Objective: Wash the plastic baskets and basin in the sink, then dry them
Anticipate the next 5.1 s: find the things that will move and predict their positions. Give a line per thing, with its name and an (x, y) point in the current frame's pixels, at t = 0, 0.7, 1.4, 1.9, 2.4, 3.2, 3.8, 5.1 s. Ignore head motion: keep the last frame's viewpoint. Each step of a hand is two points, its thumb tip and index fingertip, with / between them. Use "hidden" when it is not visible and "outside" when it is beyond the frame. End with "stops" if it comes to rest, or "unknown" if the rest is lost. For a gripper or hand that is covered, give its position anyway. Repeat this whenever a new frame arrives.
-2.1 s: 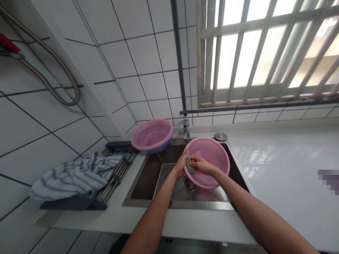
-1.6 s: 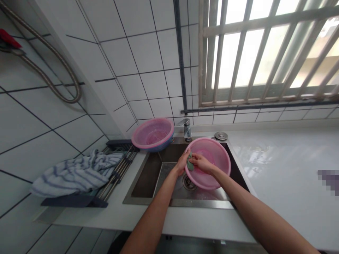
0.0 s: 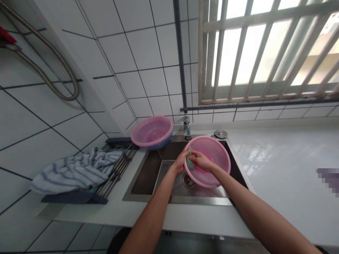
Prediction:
green scouring cloth: (190, 161) (191, 164) (198, 150) (191, 162) (192, 161) (197, 151) (197, 152) (191, 168)
right hand: (189, 156)/(188, 154) (188, 156)/(189, 155) (198, 146)/(199, 146) (191, 154)/(191, 154) (191, 154)/(191, 154) (196, 147)/(196, 147) (197, 146)/(198, 146) (188, 161)/(189, 160)

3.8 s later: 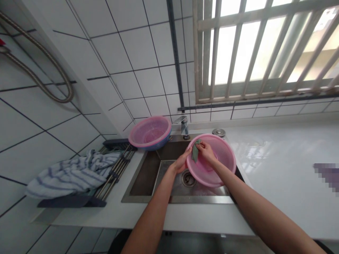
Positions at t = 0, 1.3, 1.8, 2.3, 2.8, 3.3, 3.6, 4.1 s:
pink plastic basin: (211, 161) (201, 159) (206, 159) (206, 161) (207, 163) (206, 161) (202, 166) (206, 162)
green scouring cloth: (195, 151) (189, 167) (188, 160) (191, 158) (191, 155) (193, 155) (189, 163) (189, 161)
left hand: (191, 148)/(196, 148) (191, 149)/(189, 145) (190, 147)/(196, 150) (190, 148)/(190, 145) (191, 148)/(195, 147) (189, 147)/(190, 147) (190, 148)/(192, 144) (190, 148)/(193, 148)
right hand: (195, 145)/(196, 145) (186, 160)/(187, 160) (187, 158)/(187, 158) (190, 153)/(191, 152) (190, 152)/(191, 151) (190, 150)/(191, 150) (187, 156)/(188, 156) (188, 154)/(188, 154)

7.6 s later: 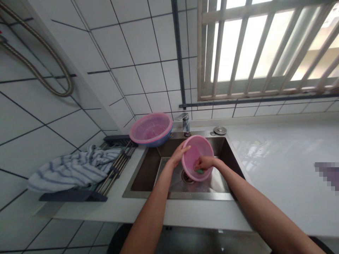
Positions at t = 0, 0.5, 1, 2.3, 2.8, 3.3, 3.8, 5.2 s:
pink plastic basin: (198, 158) (188, 163) (189, 165) (191, 161) (189, 160) (188, 157) (190, 163) (193, 164)
green scouring cloth: (200, 171) (193, 146) (187, 150) (195, 145) (190, 148) (192, 144) (189, 150) (189, 150)
left hand: (190, 147)/(191, 140) (187, 156)/(190, 145) (189, 156)/(194, 148) (185, 156)/(190, 143) (179, 152)/(187, 144) (177, 150)/(184, 142) (181, 152)/(186, 144) (183, 153)/(189, 146)
right hand: (192, 166)/(199, 168) (193, 148)/(193, 145) (188, 152)/(186, 151) (200, 146)/(200, 145) (195, 149)/(194, 148) (197, 146)/(196, 145) (194, 150)/(191, 149) (194, 150)/(191, 150)

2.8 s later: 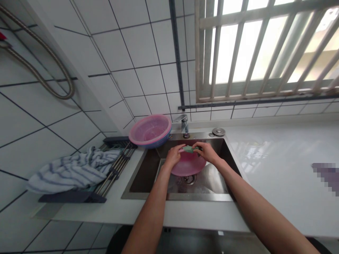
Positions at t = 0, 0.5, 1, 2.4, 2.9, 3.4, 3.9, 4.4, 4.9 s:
pink plastic basin: (188, 162) (187, 158) (189, 164) (192, 165) (193, 169) (191, 167) (191, 163) stops
left hand: (178, 154)/(186, 145) (176, 151)/(183, 143) (180, 153)/(185, 145) (182, 154)/(188, 147) (184, 155)/(189, 152) (181, 154)/(188, 149) (180, 153)/(182, 145) (179, 156)/(187, 147) (180, 154)/(187, 148)

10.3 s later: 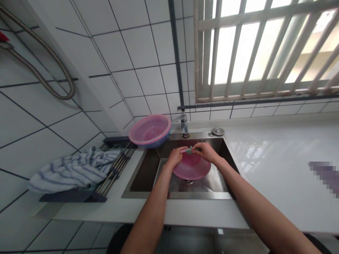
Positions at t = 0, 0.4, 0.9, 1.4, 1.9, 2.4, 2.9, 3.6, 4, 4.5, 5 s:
pink plastic basin: (191, 164) (189, 163) (189, 157) (190, 160) (193, 164) (191, 160) (191, 160) (189, 157) (189, 164) (188, 160) (188, 158)
left hand: (181, 155)/(189, 148) (181, 154)/(188, 147) (178, 152)/(184, 143) (180, 154)/(186, 145) (182, 154)/(189, 147) (179, 154)/(184, 144) (180, 152)/(187, 145) (176, 151)/(182, 143) (179, 154)/(185, 147) (178, 153)/(184, 145) (176, 152)/(183, 143)

